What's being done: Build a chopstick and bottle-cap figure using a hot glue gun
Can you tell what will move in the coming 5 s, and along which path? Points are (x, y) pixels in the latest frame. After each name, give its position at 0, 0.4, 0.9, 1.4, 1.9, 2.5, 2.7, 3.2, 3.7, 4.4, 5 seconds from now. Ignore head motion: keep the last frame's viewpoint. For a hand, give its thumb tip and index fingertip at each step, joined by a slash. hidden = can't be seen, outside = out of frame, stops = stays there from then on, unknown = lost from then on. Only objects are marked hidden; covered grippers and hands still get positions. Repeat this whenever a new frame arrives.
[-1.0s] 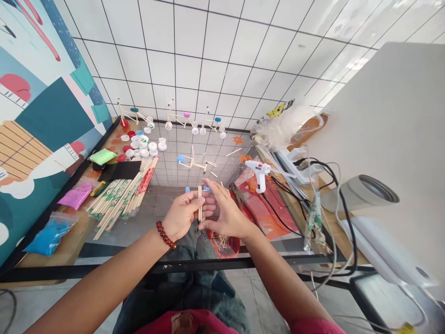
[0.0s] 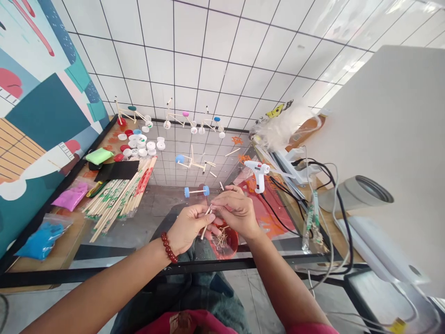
white hot glue gun: (259, 171) (259, 171) (259, 171) (259, 171) (259, 171) (259, 171) (259, 170) (258, 157) (221, 174) (210, 178) (210, 179)
stick axle with two blue caps: (197, 191) (197, 191) (197, 191) (196, 193) (188, 191) stops
short wooden chopstick piece: (207, 223) (211, 208) (183, 188) (162, 172) (169, 177) (170, 179) hidden hidden hidden hidden hidden
short wooden chopstick piece: (204, 220) (208, 207) (181, 187) (160, 171) (166, 176) (168, 178) hidden hidden hidden hidden hidden
left hand: (222, 214)/(219, 216) (217, 208)/(215, 216) (182, 182)/(180, 181) (168, 177)/(169, 173) (171, 182)/(174, 178) (174, 183)/(175, 183) (169, 180)/(170, 186) (171, 186)/(172, 184) (189, 208)/(188, 170) stops
right hand: (214, 204)/(213, 208) (222, 200)/(222, 206) (226, 191)/(224, 188) (209, 197)/(209, 193) (223, 196)/(225, 188) (247, 191)/(253, 189) (253, 183)/(265, 176) (254, 167)/(254, 162) (224, 184)/(221, 175) (217, 189)/(214, 179) (217, 188)/(215, 176)

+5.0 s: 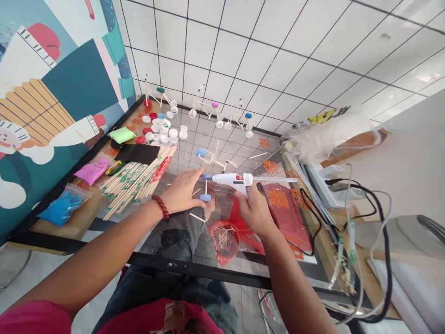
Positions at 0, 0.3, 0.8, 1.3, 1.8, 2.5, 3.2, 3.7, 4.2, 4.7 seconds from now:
white hot glue gun: (234, 181) (236, 181) (240, 181) (244, 179) (242, 179) (240, 180) (242, 180) (240, 179) stops
left hand: (206, 205)/(209, 169) (205, 202)/(206, 165) (206, 200)/(211, 156) (212, 199)/(219, 156) (210, 197)/(218, 158) (211, 198)/(217, 161) (210, 197)/(216, 159) (210, 197)/(214, 171) stops
right hand: (238, 192)/(237, 178) (240, 192)/(238, 178) (244, 192)/(243, 179) (247, 191)/(246, 180) (245, 191)/(244, 180) (244, 191)/(244, 180) (245, 191)/(246, 179) (243, 191)/(242, 181) stops

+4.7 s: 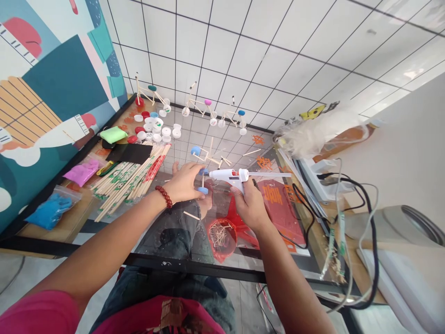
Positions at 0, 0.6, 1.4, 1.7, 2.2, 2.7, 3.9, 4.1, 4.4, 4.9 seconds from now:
white hot glue gun: (231, 176) (230, 176) (229, 176) (234, 174) (297, 178) (289, 183) stops
short wooden chopstick piece: hidden hidden hidden hidden (182, 195) (187, 190) (232, 172) (229, 175) (226, 178) (216, 181)
left hand: (204, 196)/(207, 170) (203, 196)/(207, 170) (203, 195)/(206, 169) (205, 197)/(206, 165) (188, 181)/(183, 183) (186, 194)/(179, 197) (210, 200)/(209, 156) (210, 201)/(211, 155) (206, 196)/(206, 156) (202, 200)/(204, 158)
right hand: (234, 188)/(234, 176) (233, 188)/(234, 176) (233, 188)/(233, 178) (236, 184)/(233, 178) (287, 184)/(297, 174) (278, 189)/(286, 184) (238, 176)/(236, 177) (234, 177)/(234, 178) (231, 177)/(230, 179) (221, 181)/(220, 183)

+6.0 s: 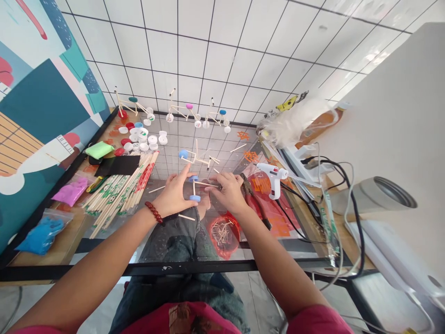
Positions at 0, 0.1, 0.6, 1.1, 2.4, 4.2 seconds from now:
short wooden chopstick piece: (157, 189) (157, 189) (157, 189) (157, 189) (157, 189) (162, 162)
left hand: (196, 202)/(193, 161) (196, 201)/(193, 161) (196, 202)/(194, 161) (197, 202)/(195, 162) (196, 207)/(194, 164) (169, 168)/(169, 163)
right hand: (208, 185)/(209, 182) (213, 182)/(211, 177) (207, 186)/(203, 186) (208, 186)/(203, 188) (217, 179)/(214, 175) (263, 181)/(275, 177)

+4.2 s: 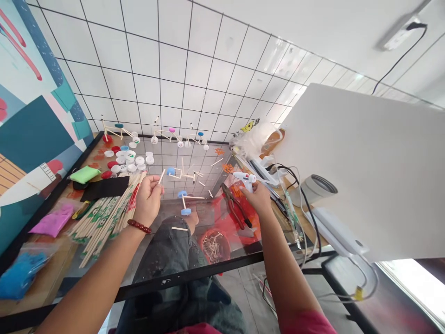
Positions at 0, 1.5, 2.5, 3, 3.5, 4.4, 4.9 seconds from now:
white hot glue gun: (245, 179) (215, 198) (212, 204) (213, 204) (212, 199) (219, 188) (251, 166)
right hand: (241, 188)/(249, 184) (217, 203)/(214, 204) (214, 207)/(213, 211) (215, 207)/(213, 210) (211, 204)/(210, 208) (221, 186)/(218, 196) (245, 165)/(243, 167)

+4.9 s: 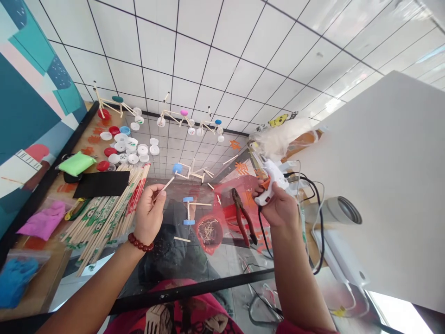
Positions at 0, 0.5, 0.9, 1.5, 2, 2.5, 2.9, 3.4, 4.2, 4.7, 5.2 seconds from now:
white hot glue gun: (273, 178) (267, 181) (263, 183) stops
short wooden chopstick piece: (165, 186) (192, 203) (197, 219) (203, 215) stops
left hand: (165, 192)/(165, 189) (181, 205)/(187, 202) (191, 217)/(198, 219) (188, 231)/(190, 186) (189, 223)/(190, 187) stops

